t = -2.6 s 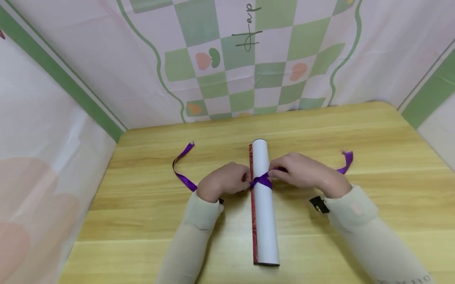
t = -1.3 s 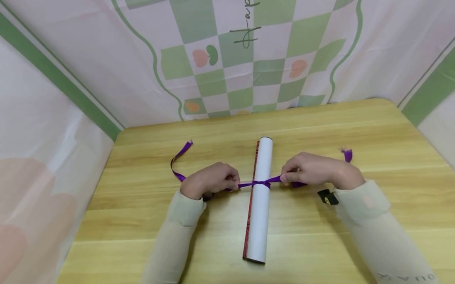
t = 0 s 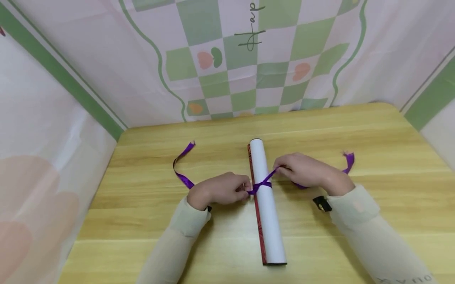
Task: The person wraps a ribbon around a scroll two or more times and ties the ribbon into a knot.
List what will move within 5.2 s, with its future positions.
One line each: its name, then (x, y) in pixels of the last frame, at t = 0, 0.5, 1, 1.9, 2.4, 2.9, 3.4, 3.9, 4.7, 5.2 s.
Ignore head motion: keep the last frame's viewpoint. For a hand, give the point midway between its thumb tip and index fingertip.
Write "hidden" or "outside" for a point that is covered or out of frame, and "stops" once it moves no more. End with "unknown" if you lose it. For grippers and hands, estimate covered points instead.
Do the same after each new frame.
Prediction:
purple satin ribbon: (262, 184) (262, 184) (261, 184) (264, 181) (264, 180) (262, 181) (263, 180) (264, 178) (268, 177) (273, 176)
left hand: (257, 196) (235, 199) (233, 207) (279, 146) (276, 152) (277, 151) (275, 149) (277, 154) (282, 171) (282, 183)
right hand: (284, 171) (290, 169) (292, 171) (296, 171) (301, 163) (300, 162) (299, 162) (286, 155) (289, 147) (286, 148)

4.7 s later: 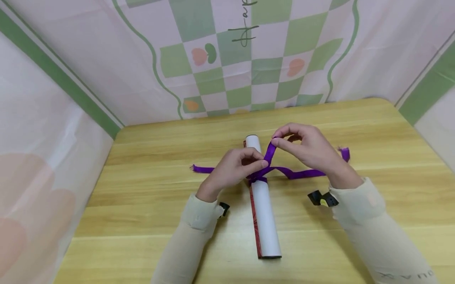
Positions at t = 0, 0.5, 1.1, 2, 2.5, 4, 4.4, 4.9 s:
left hand: (276, 166) (276, 178) (277, 164) (271, 159) (269, 164) stops
right hand: (282, 142) (279, 143) (280, 137) (272, 141) (271, 142) (274, 146) stops

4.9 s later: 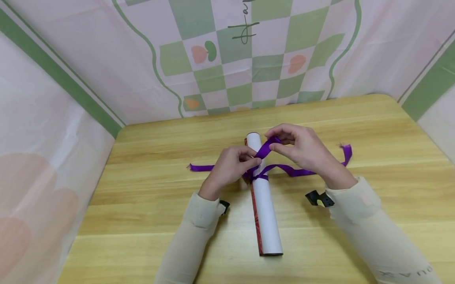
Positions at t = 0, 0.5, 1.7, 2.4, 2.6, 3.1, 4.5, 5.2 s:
purple satin ribbon: (259, 172) (259, 172) (262, 173) (263, 170) (264, 172) (256, 170) (249, 176) (254, 178)
left hand: (270, 161) (273, 160) (275, 157) (276, 164) (278, 167) (266, 156) (253, 154) (255, 154)
right hand: (276, 143) (276, 144) (357, 166) (285, 132) (256, 143) (279, 186) (252, 219) (311, 211)

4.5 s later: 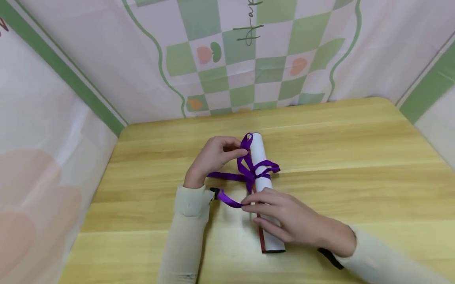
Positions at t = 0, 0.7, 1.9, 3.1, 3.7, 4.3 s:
right hand: (256, 215) (315, 205) (284, 195) (282, 208) (286, 212) (284, 198)

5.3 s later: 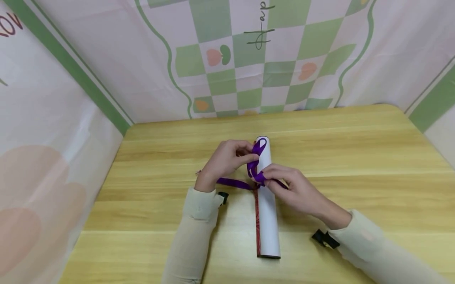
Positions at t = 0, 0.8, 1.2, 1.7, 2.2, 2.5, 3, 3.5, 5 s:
left hand: (267, 158) (267, 157) (268, 159) (272, 170) (272, 170) (274, 169) (277, 169) (272, 170) (264, 157)
right hand: (272, 182) (276, 171) (279, 170) (281, 179) (280, 181) (280, 182) (280, 177) (281, 174) (283, 168)

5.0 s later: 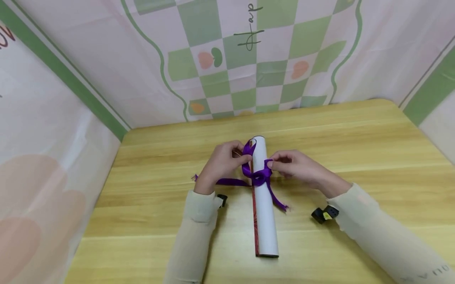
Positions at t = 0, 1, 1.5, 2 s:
left hand: (258, 157) (239, 180) (236, 181) (233, 181)
right hand: (278, 167) (306, 177) (309, 182) (311, 185)

